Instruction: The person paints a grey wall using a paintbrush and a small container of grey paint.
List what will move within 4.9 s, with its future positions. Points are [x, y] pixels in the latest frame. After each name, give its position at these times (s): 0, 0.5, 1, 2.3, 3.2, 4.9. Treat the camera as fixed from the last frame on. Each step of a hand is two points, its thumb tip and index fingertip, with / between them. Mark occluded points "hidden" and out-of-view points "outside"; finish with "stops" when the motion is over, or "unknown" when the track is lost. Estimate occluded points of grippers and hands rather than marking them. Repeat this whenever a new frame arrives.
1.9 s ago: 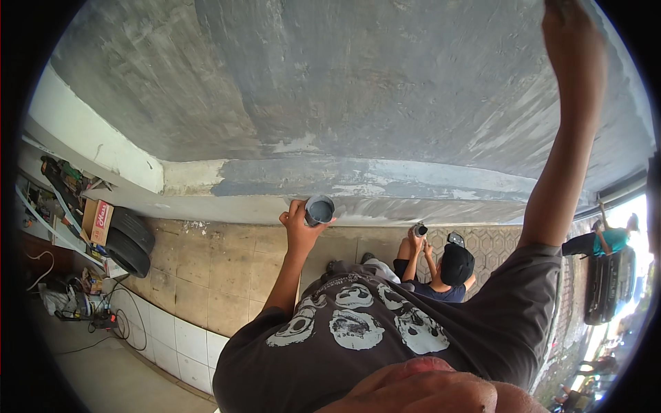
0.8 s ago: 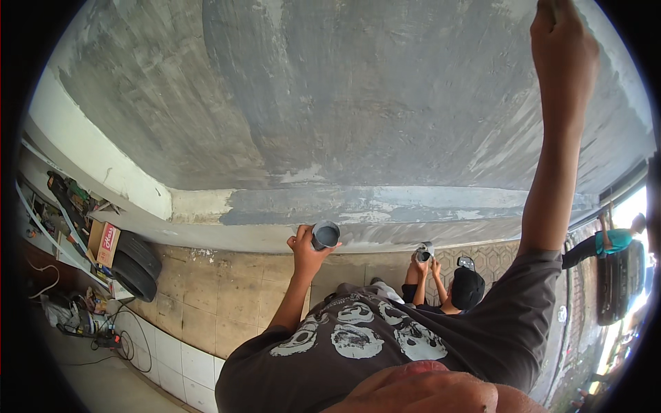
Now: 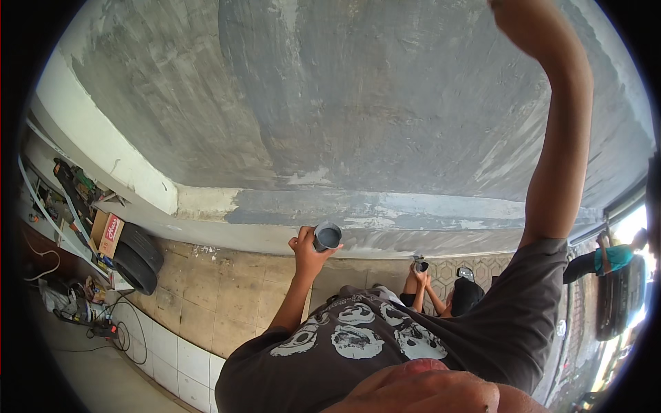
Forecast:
small cup of grey paint: [327, 237] [329, 237] [327, 238] [329, 238] [332, 240] [345, 243]
left hand: [341, 248]/[321, 233] [342, 248]/[322, 233] [340, 249]/[321, 234] [343, 248]/[324, 233] [345, 251]/[328, 235] [356, 254]/[340, 237]
right hand: [500, 1]/outside outside unknown

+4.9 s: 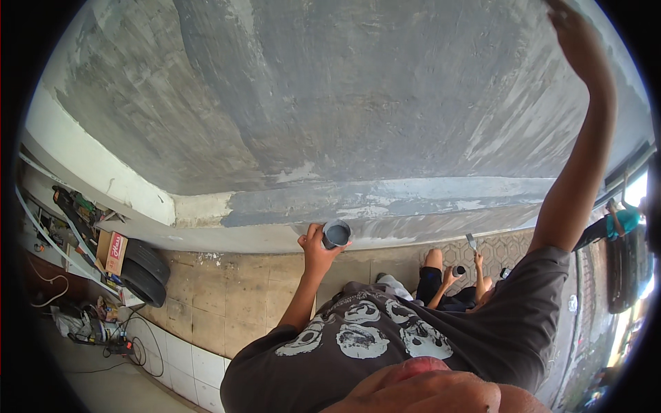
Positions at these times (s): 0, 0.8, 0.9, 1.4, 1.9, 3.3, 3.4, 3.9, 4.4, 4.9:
small cup of grey paint: [336, 234] [332, 237] [336, 235] [336, 234] [322, 239] [315, 236] [313, 238] [306, 246] [307, 235] [307, 236]
long-handled paintbrush: hidden [430, 183] [429, 189] [407, 227] [370, 209] [403, 202] [358, 211] [439, 201] [391, 203] [351, 209]
left hand: [349, 244]/[330, 229] [345, 248]/[326, 229] [349, 245]/[331, 226] [350, 244]/[332, 225] [336, 248]/[316, 234] [328, 246]/[308, 233] [329, 246]/[308, 232] [323, 252]/[303, 240] [323, 243]/[302, 230] [323, 243]/[303, 231]
right hand: [539, 31]/[523, 11] [470, 212]/[461, 203] [471, 211]/[464, 202] [453, 220]/[444, 218] [389, 201]/[385, 203] [403, 197]/[407, 200] [364, 207]/[368, 207] [437, 197]/[440, 199] [403, 202]/[403, 203] [360, 209]/[363, 206]

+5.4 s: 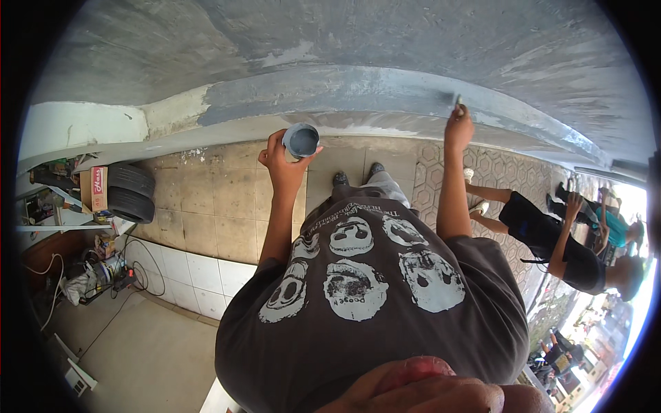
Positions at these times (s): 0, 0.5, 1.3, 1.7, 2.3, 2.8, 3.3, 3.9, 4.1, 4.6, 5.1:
small cup of grey paint: [301, 141] [303, 142] [328, 129] [327, 137] [346, 146] [360, 152] [384, 158] [442, 138] [458, 135] [470, 135] [472, 139]
long-handled paintbrush: [458, 102] [396, 93] [399, 134] [392, 143] [390, 143] [398, 149] [420, 157] [495, 155] [521, 154] [527, 152] [543, 167]
left hand: [319, 150]/[295, 133] [322, 152]/[297, 136] [343, 143]/[323, 121] [338, 152]/[322, 129] [356, 158]/[345, 133] [372, 167]/[360, 142] [390, 175]/[385, 147] [442, 152]/[448, 126] [459, 146]/[465, 121] [468, 140]/[474, 121] [471, 145]/[476, 126]
right hand: [452, 105]/[455, 105] [406, 96]/[407, 94] [444, 136]/[436, 130] [431, 146]/[426, 141] [407, 144]/[406, 139] [392, 152]/[393, 146] [418, 165]/[416, 158] [498, 166]/[495, 155] [527, 162]/[522, 156] [541, 153]/[533, 151] [542, 177]/[548, 164]

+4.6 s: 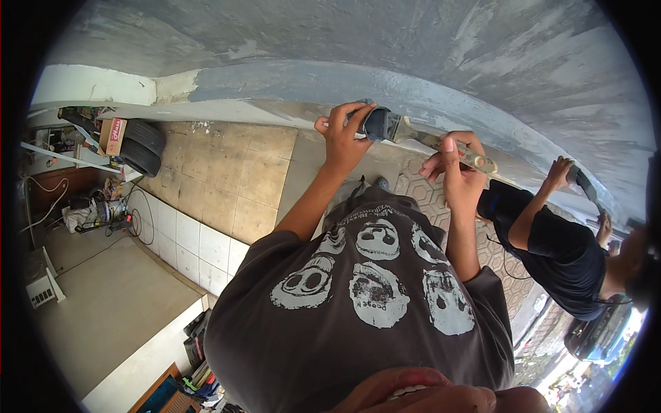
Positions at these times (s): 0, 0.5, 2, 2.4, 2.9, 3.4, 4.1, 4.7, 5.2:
small cup of grey paint: [374, 124] [379, 129] [385, 132] [383, 126] [388, 129] [384, 123] [368, 113] [363, 122] [361, 123]
long-handled paintbrush: [426, 139] [435, 156] [451, 145] [462, 152] [459, 143] [445, 154] [481, 151] [597, 47] [461, 100]
left hand: [378, 131]/[374, 106] [383, 138]/[380, 113] [393, 145]/[390, 117] [391, 140]/[382, 111] [399, 144]/[391, 113] [391, 136]/[382, 106] [381, 127]/[366, 99] [377, 134]/[358, 108] [375, 137]/[355, 113]
right hand: [448, 140]/[442, 140] [433, 172]/[448, 153] [476, 153]/[477, 145] [487, 160]/[489, 153] [481, 157]/[485, 148] [463, 163]/[471, 158] [511, 166]/[512, 164] [582, 85]/[596, 84] [453, 105]/[459, 101]

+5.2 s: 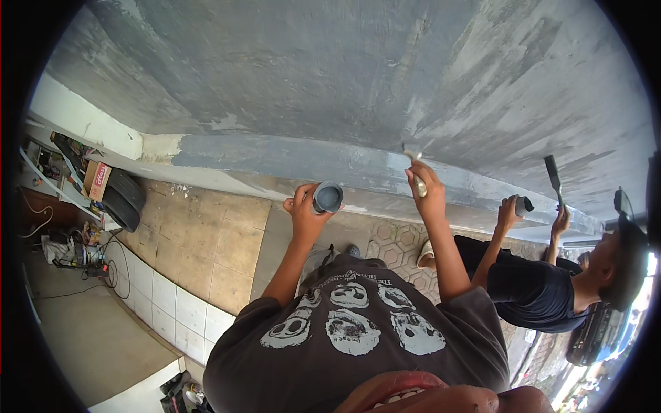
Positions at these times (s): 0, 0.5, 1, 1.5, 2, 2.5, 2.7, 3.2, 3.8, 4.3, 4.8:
long-handled paintbrush: [415, 167] [501, 70] [402, 128] [434, 88] [431, 90] [428, 182] [425, 196] [462, 159] [485, 130] [493, 96] [425, 165]
right hand: [408, 173]/[414, 168] [492, 88]/[497, 81] [400, 162]/[398, 156] [440, 120]/[429, 111] [428, 136]/[422, 129] [432, 172]/[427, 175] [428, 180]/[433, 182] [503, 219]/[478, 207] [456, 179]/[467, 168] [475, 138]/[483, 142] [425, 179]/[433, 178]

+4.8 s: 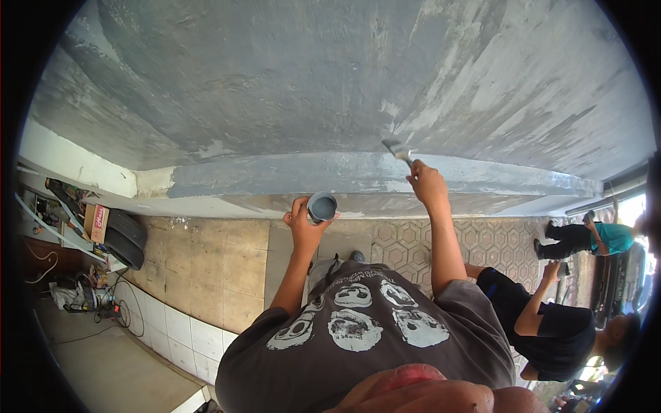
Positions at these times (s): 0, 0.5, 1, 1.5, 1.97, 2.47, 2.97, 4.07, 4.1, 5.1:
small cup of grey paint: [321, 208] [322, 208] [316, 209] [310, 211] [312, 210] [307, 209] [321, 202] stops
long-handled paintbrush: [406, 158] [433, 94] [422, 101] [393, 182] [439, 113] [420, 142] [423, 143] [418, 160] [422, 156] [481, 115]
left hand: [336, 217]/[315, 201] [337, 218]/[316, 203] [331, 218]/[310, 203] [327, 220]/[305, 205] [328, 218]/[306, 203] [324, 216]/[301, 201] [336, 212]/[315, 196] stops
right hand: [408, 172]/[416, 169] [420, 134]/[430, 137] [417, 140]/[427, 145] [397, 187]/[402, 193] [433, 148]/[434, 159] [429, 158]/[433, 167] [427, 163]/[434, 170] [421, 176]/[428, 181] [425, 169]/[433, 175] [486, 139]/[496, 155]

